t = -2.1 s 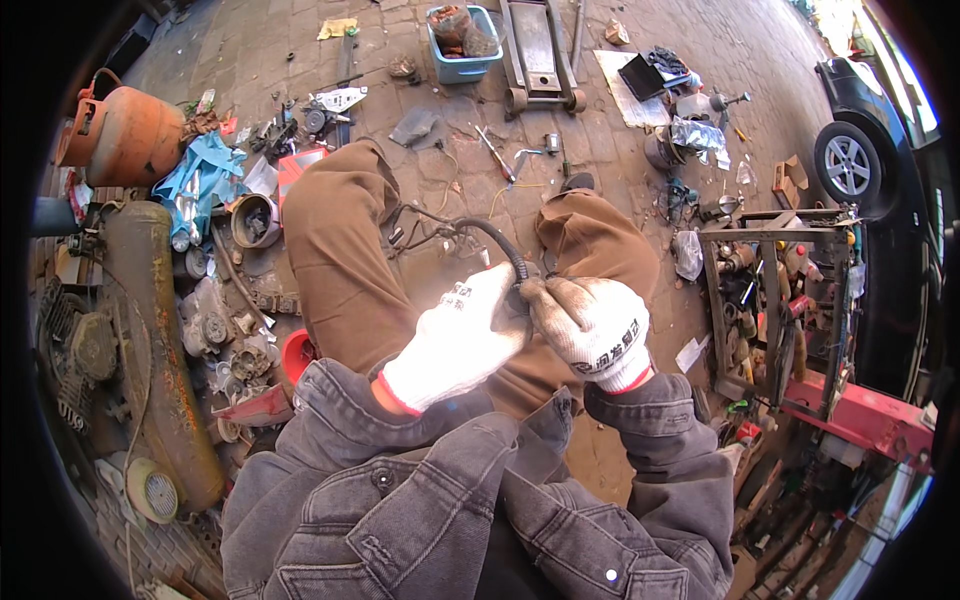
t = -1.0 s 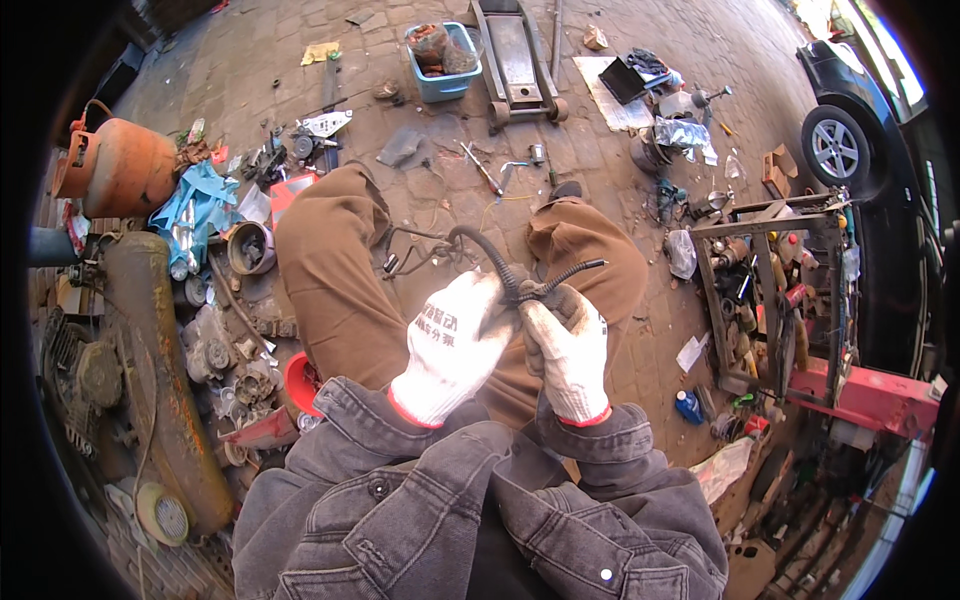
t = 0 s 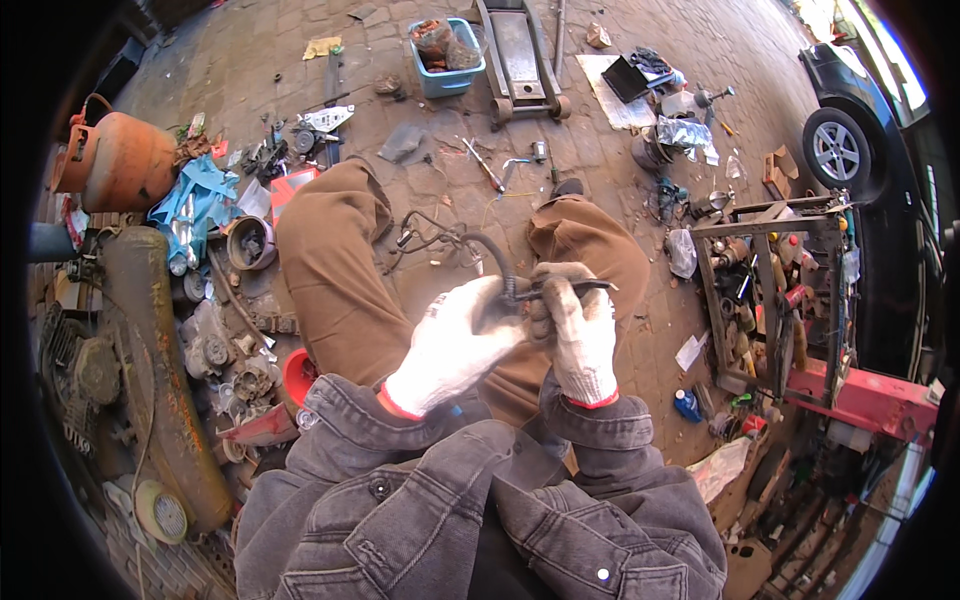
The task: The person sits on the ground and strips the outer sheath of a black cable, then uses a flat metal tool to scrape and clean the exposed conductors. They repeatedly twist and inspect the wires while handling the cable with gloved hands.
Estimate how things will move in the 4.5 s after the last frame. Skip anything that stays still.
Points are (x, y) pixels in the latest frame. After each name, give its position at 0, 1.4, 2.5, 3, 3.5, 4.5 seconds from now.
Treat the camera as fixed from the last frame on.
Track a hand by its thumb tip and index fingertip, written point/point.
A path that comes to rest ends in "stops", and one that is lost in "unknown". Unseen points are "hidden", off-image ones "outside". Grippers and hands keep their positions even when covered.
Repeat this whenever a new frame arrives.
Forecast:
black wiring harness cable: (506, 270) (518, 271) (524, 260) (518, 248) (505, 240) (459, 214)
left hand: (511, 327)/(503, 286) (498, 326)/(511, 293) (514, 299)/(509, 273) (511, 292)/(530, 257) (511, 254)/(521, 250) (436, 186)/(457, 186)
right hand: (552, 279)/(542, 270) (536, 340)/(540, 296) (516, 321)/(521, 324) (497, 343)/(520, 303) (515, 266)/(485, 285) (596, 267)/(495, 282)

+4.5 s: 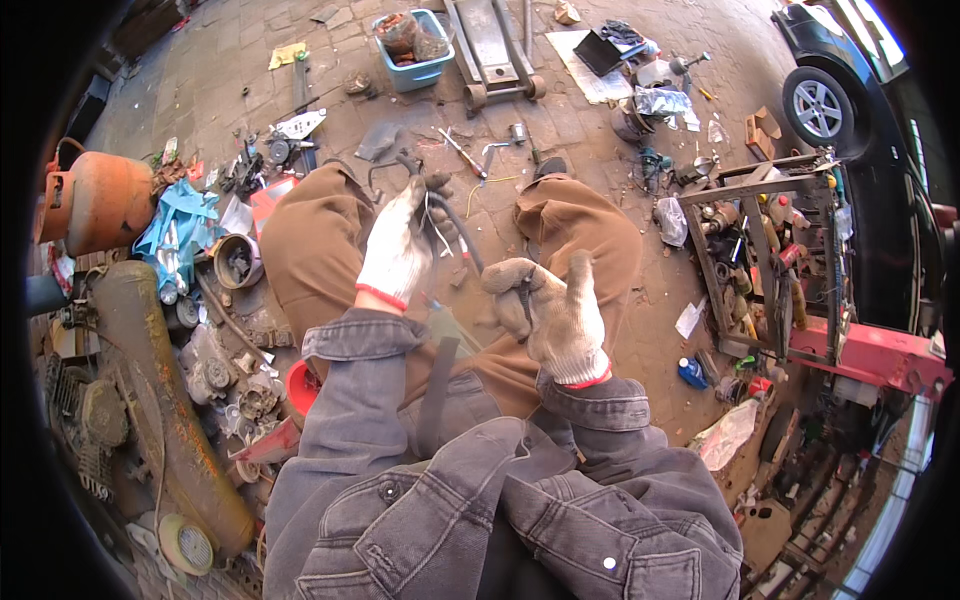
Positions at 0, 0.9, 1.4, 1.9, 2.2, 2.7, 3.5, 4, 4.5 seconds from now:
black wiring harness cable: (442, 207) (490, 247) (516, 264) (496, 258) (485, 259) (440, 255) (490, 273) (526, 276) (493, 270)
left hand: (416, 181)/(437, 179) (497, 273)/(504, 242) (507, 297)/(507, 270) (491, 277)/(492, 251) (495, 285)/(499, 243) (455, 304)/(480, 243) (490, 323)/(494, 296) (501, 342)/(502, 322) (511, 312)/(487, 301)
right hand: (588, 247)/(486, 273) (533, 302)/(552, 241) (545, 269)/(532, 252) (504, 295)/(511, 259) (501, 293)/(493, 276) (523, 289)/(511, 274) (539, 295)/(523, 298) (564, 249)/(546, 263) (565, 251)/(550, 242)

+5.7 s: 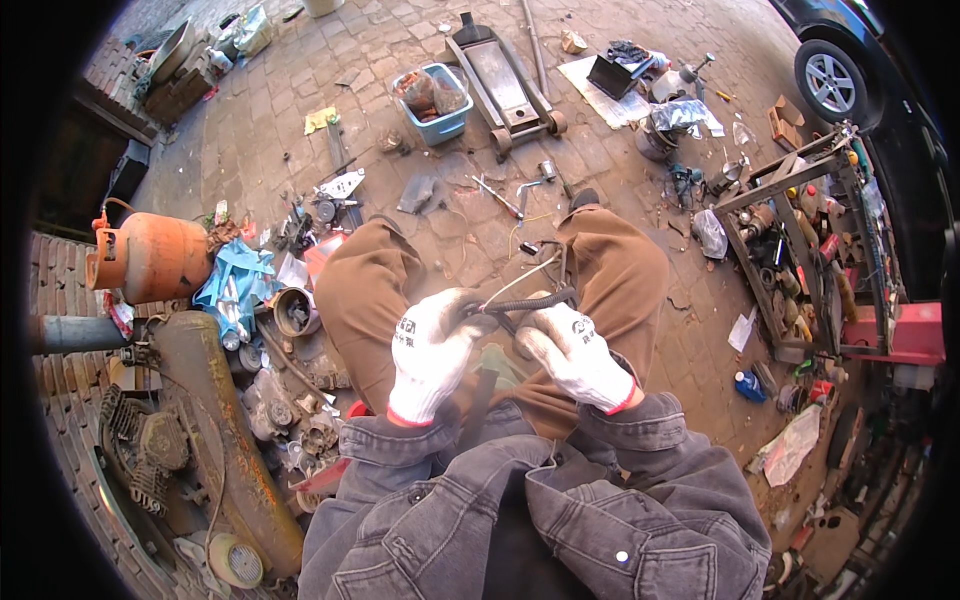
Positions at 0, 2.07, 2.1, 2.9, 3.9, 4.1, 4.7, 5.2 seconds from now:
black wiring harness cable: (525, 304) (547, 296) (547, 296) (560, 292) (556, 295) (559, 299) (524, 284) (507, 280)
left hand: (480, 323)/(480, 302) (464, 310)/(486, 316) (466, 310)/(489, 327) (532, 338)/(536, 317) (528, 349)/(535, 318) (533, 344)/(545, 309) (518, 289)/(533, 281) (478, 266)/(503, 261)
right hand: (529, 350)/(522, 333) (552, 303)/(545, 275) (554, 299)/(546, 273) (546, 314)/(539, 293) (560, 320)/(557, 346) (551, 380)/(544, 360) (539, 380)/(550, 374) (540, 323)/(544, 298)

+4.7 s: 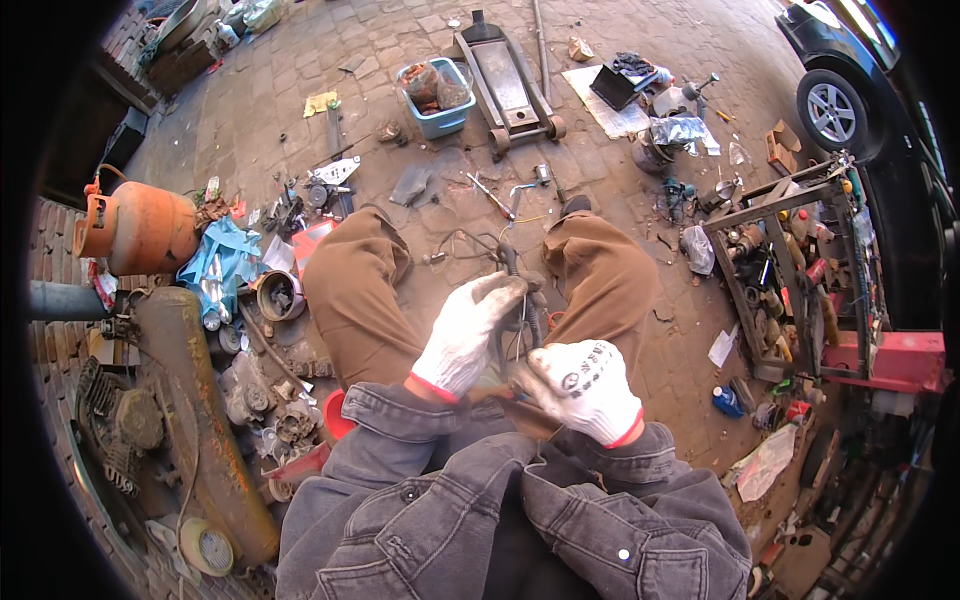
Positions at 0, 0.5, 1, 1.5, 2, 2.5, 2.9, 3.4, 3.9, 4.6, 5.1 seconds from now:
black wiring harness cable: (518, 282) (500, 277) (488, 294) (485, 287) (517, 272) (532, 272) (483, 282) (485, 298) (487, 296) (477, 293) (514, 290)
left hand: (511, 287)/(526, 280) (473, 261)/(498, 258) (467, 264)/(480, 289) (474, 272)/(494, 274) (518, 274)/(525, 271) (552, 305)/(550, 276) (499, 314)/(502, 294) (492, 324)/(502, 287) (495, 320)/(499, 279) (474, 306)/(492, 301) (513, 313)/(525, 303)
right hand: (526, 379)/(538, 374) (529, 322)/(535, 298) (564, 299)/(571, 276) (583, 305)/(569, 284) (589, 245)/(581, 232) (604, 244)/(573, 241) (793, 282)/(755, 226) (550, 291)/(561, 242) (526, 318)/(529, 272) (504, 303)/(506, 311) (548, 312)/(546, 312)

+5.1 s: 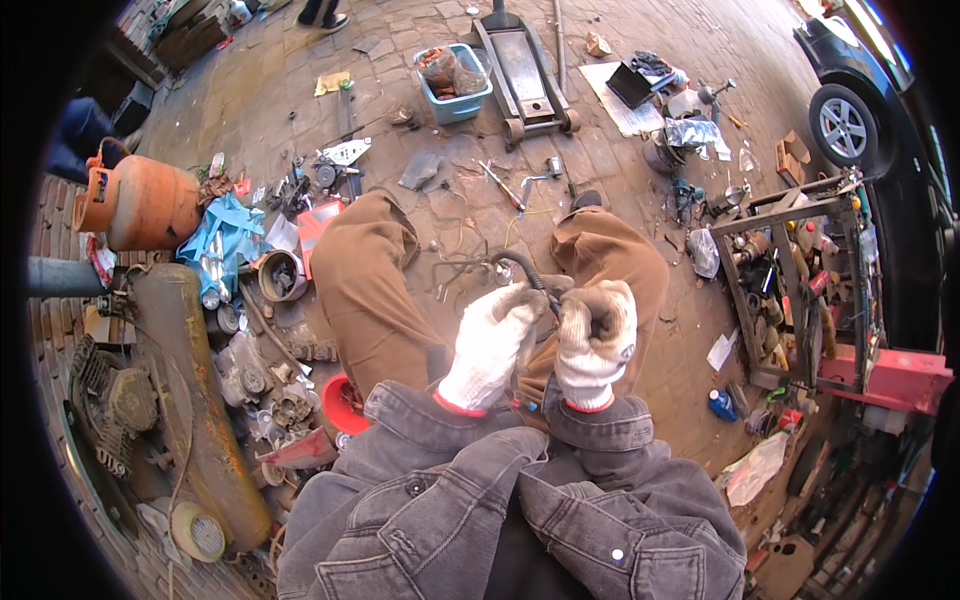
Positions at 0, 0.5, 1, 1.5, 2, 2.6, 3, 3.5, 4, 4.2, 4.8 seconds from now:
black wiring harness cable: (535, 282) (543, 291) (543, 300) (513, 290) (513, 287) (524, 291) (521, 292) (540, 279) stops
left hand: (533, 305)/(543, 296) (533, 308)/(556, 303) (534, 324)/(550, 314) (498, 290)/(515, 281) (518, 307)/(517, 300) (509, 311)/(506, 295) (538, 312)/(541, 299) (525, 311)/(526, 285) (534, 301)/(532, 280) (532, 308)/(533, 278) (517, 297)/(524, 271)
right hand: (569, 307)/(568, 307) (563, 328)/(565, 321) (544, 354)/(546, 342) (539, 366)/(535, 346) (534, 328)/(538, 302) (545, 331)/(541, 326) (496, 368)/(490, 368) (567, 308)/(554, 303) (542, 317)/(552, 273) (556, 314)/(566, 270) (560, 314)/(587, 256)

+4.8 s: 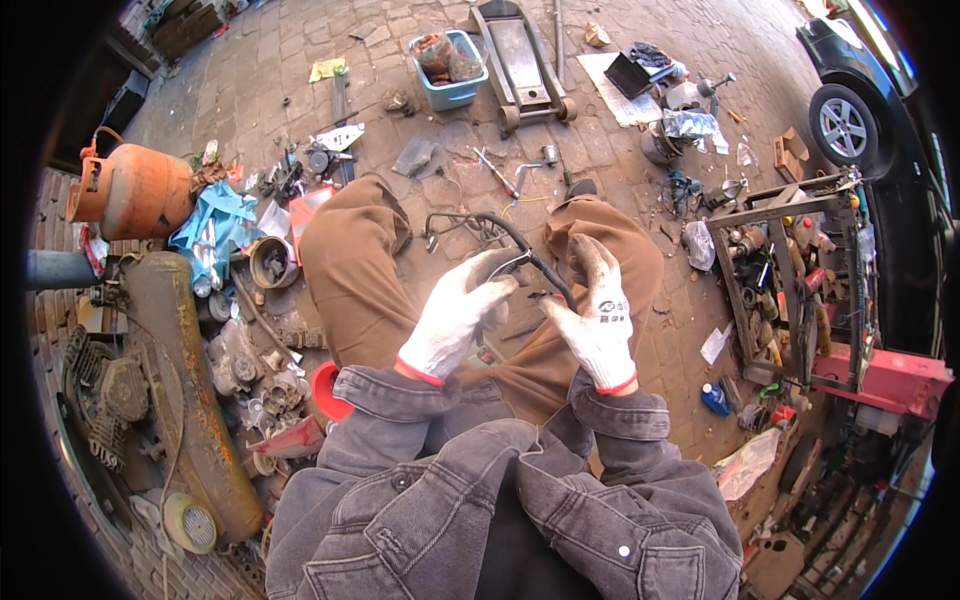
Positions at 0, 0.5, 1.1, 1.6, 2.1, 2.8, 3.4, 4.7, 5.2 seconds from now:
black wiring harness cable: (533, 259) (525, 250) (528, 275) (532, 282) (534, 255) (565, 223) (601, 227) (593, 216) (579, 218)
left hand: (507, 283)/(515, 257) (506, 282)/(510, 251) (496, 275)/(507, 274) (500, 284)/(505, 282) (504, 227)/(518, 230) (541, 328)/(518, 286) (537, 347)/(547, 307) (525, 335)/(507, 274) (543, 343)/(535, 280)
right hand: (552, 301)/(580, 243) (549, 309)/(578, 250) (546, 302)/(535, 286) (549, 301)/(536, 293) (552, 277)/(521, 281) (580, 252)/(569, 255) (610, 251)/(602, 258) (560, 286)/(537, 273) (554, 287)/(517, 279)

